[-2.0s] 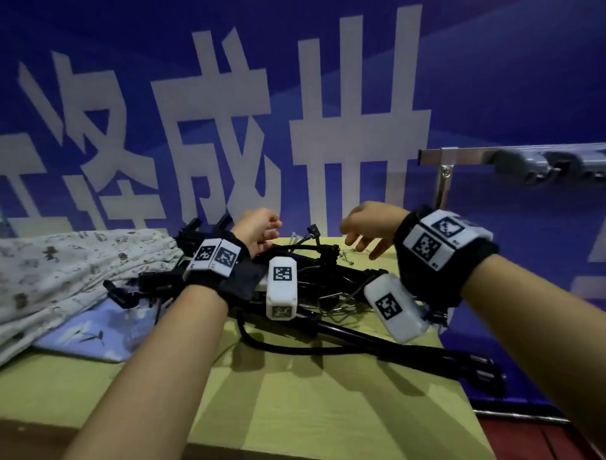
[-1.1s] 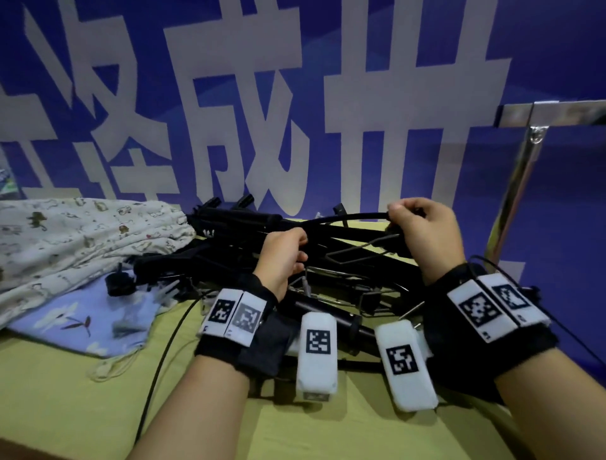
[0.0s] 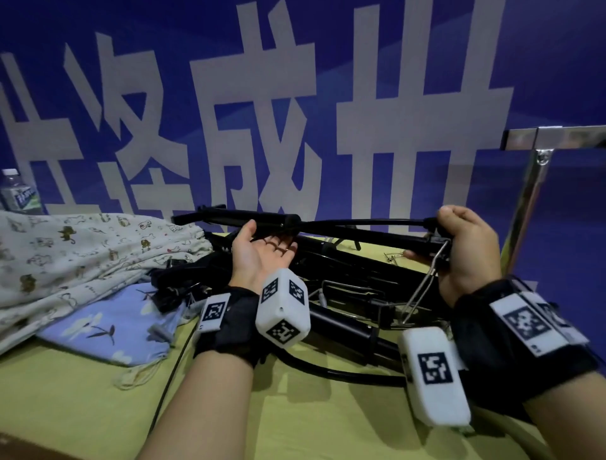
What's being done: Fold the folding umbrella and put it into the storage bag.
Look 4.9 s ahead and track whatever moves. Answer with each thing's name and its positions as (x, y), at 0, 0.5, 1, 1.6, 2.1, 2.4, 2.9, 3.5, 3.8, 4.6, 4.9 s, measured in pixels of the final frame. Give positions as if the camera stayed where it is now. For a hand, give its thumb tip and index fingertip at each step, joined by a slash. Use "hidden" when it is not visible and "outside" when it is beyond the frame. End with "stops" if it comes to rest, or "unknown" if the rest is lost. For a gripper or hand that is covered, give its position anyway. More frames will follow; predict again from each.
black hand air pump with hose: (317, 229) (317, 215) (323, 208) (325, 189) (313, 213) (310, 223) (284, 241) (298, 249) (295, 242) (281, 238) (283, 245)
left hand: (257, 219)/(285, 220) (256, 233)/(264, 222) (275, 187)/(273, 189) (245, 160)/(241, 150) (249, 224)/(222, 214) (232, 223)/(245, 222) (238, 221)/(247, 226) (261, 231)/(267, 232) (262, 221)/(272, 221) (194, 215)/(196, 218) (209, 215)/(213, 226)
right hand: (437, 208)/(436, 213) (453, 200)/(455, 205) (449, 208)/(449, 211) (458, 212)/(460, 213) (456, 211)/(455, 212) (451, 209)/(447, 211) (443, 209)/(438, 211) (421, 218)/(415, 225) (422, 220)/(416, 224) (432, 215)/(441, 220) (433, 222)/(433, 225)

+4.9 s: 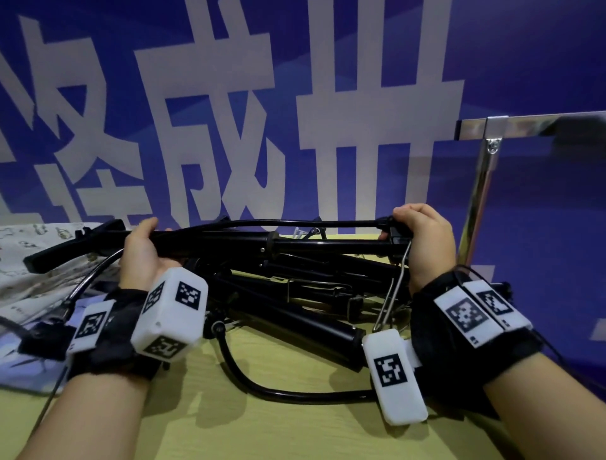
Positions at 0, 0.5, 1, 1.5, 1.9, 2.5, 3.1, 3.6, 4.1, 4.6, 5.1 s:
black hand air pump with hose: (241, 245) (257, 244) (271, 247) (283, 248) (286, 236) (289, 239) (283, 257) stops
left hand: (160, 217)/(165, 229) (200, 219)/(205, 219) (237, 230)/(241, 222) (256, 241)/(262, 226) (221, 223)/(233, 216) (191, 234)/(199, 232) (172, 233)/(174, 254) (180, 245)/(182, 255) (166, 225)/(173, 244) (174, 238)/(174, 251) (173, 240)/(184, 249)
right hand: (393, 212)/(393, 215) (389, 218)/(382, 220) (379, 229)/(370, 224) (368, 233)/(362, 229) (374, 223)/(380, 217) (379, 220)/(379, 216) (369, 225)/(368, 223) (373, 224)/(372, 222) (375, 223)/(374, 221) (373, 224)/(372, 223) (377, 220)/(376, 220)

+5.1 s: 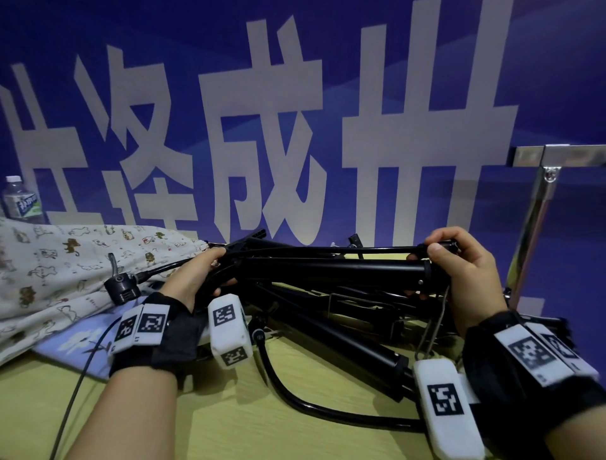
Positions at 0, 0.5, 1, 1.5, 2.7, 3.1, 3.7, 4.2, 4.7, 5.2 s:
black hand air pump with hose: (331, 271) (332, 272) (334, 272) (349, 288) (349, 289) (354, 289) (351, 291) (347, 290) (324, 286) (310, 287)
thin wire twist tie: hidden hidden hidden hidden hidden hidden hidden (353, 207) (317, 240) (302, 261)
left hand: (223, 248)/(232, 258) (225, 252)/(233, 263) (230, 243)/(237, 258) (243, 253)/(245, 282) (245, 252)/(244, 288) (247, 253)/(246, 289) (247, 252)/(246, 288) (247, 250)/(245, 286) (234, 250)/(208, 244) (226, 225)/(204, 185)
right hand: (426, 244)/(427, 244) (425, 245)/(425, 245) (431, 245)/(422, 240) (417, 164)/(416, 170) unknown

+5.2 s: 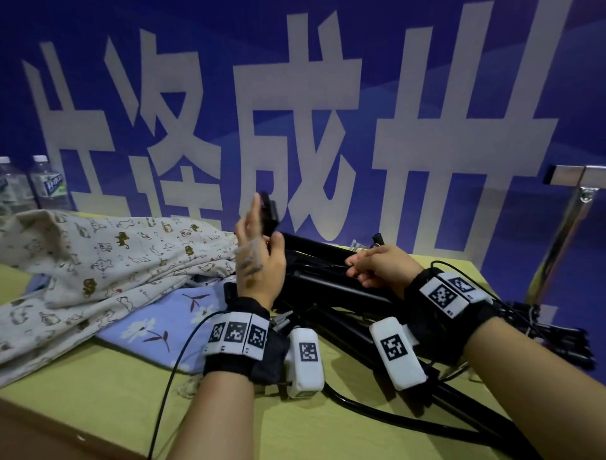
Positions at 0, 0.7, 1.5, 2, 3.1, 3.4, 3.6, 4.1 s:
black hand air pump with hose: (350, 292) (367, 304) (393, 301) (384, 311) (383, 315) (382, 314) stops
thin wire twist tie: (341, 267) (349, 273) (372, 256) (381, 257) (375, 259) (375, 259) (372, 253) (366, 258)
left hand: (272, 229)/(253, 190) (309, 230)/(314, 218) (362, 241)/(370, 258) (363, 254)/(365, 270) (366, 250)/(368, 271) (367, 252)/(368, 273) (372, 247)/(364, 271) (359, 245)/(357, 266)
right hand: (356, 263)/(348, 266) (360, 266)/(357, 268) (375, 264)/(375, 264) (383, 262)/(386, 264) (379, 261)/(381, 267) (377, 264)/(381, 263) (370, 263)/(377, 250) (369, 264)/(377, 258)

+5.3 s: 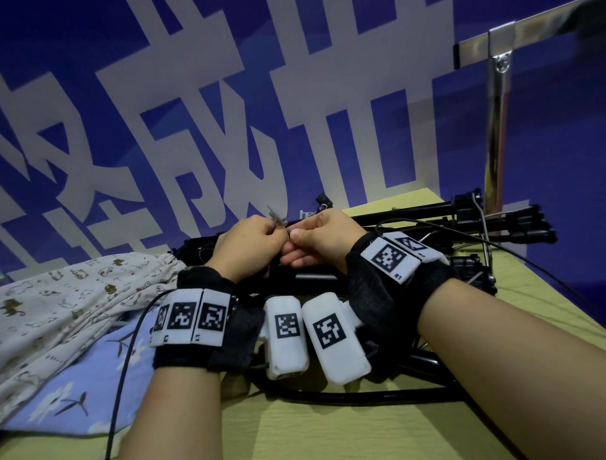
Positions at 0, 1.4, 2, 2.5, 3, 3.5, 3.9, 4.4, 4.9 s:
black hand air pump with hose: (327, 282) (317, 275) (321, 220) (393, 198) (401, 202) (388, 218) (337, 226) (321, 233) (346, 222)
light blue floral drawstring bag: (80, 389) (80, 389) (80, 389) (80, 389) (80, 389) (80, 389) (117, 355) (107, 365) (56, 320)
left hand: (285, 223)/(279, 249) (243, 247)/(257, 218) (280, 233)/(267, 164) (316, 243)/(304, 193) (326, 222)/(317, 127) (132, 240)/(138, 244) (110, 341)/(106, 334) (161, 370)/(121, 376) (57, 247)/(52, 270)
right hand: (290, 232)/(281, 237) (331, 295)/(316, 268) (316, 235)/(314, 193) (366, 204)/(322, 125) (355, 195)/(349, 177) (355, 219)/(350, 190) (305, 235)/(304, 202) (292, 246)/(291, 210) (308, 236)/(306, 197)

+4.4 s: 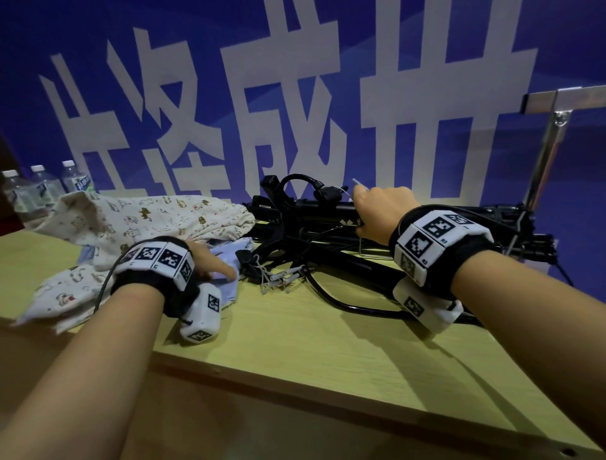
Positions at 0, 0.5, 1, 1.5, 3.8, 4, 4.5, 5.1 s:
black hand air pump with hose: (379, 216) (400, 212) (473, 150) (554, 148) outside outside outside outside
light blue floral drawstring bag: (213, 266) (211, 223) (287, 159) (334, 239) outside outside outside outside
left hand: (237, 282)/(208, 279) (198, 179)/(200, 193) (252, 58)/(260, 67) (339, 172)/(364, 190) (527, 138)/(490, 107) (509, 144)/(488, 101) outside outside
right hand: (355, 219)/(360, 194) (370, 215)/(374, 187) (436, 158)/(451, 133) (513, 168)/(520, 137) (533, 129)/(549, 118) outside/(561, 102) outside outside

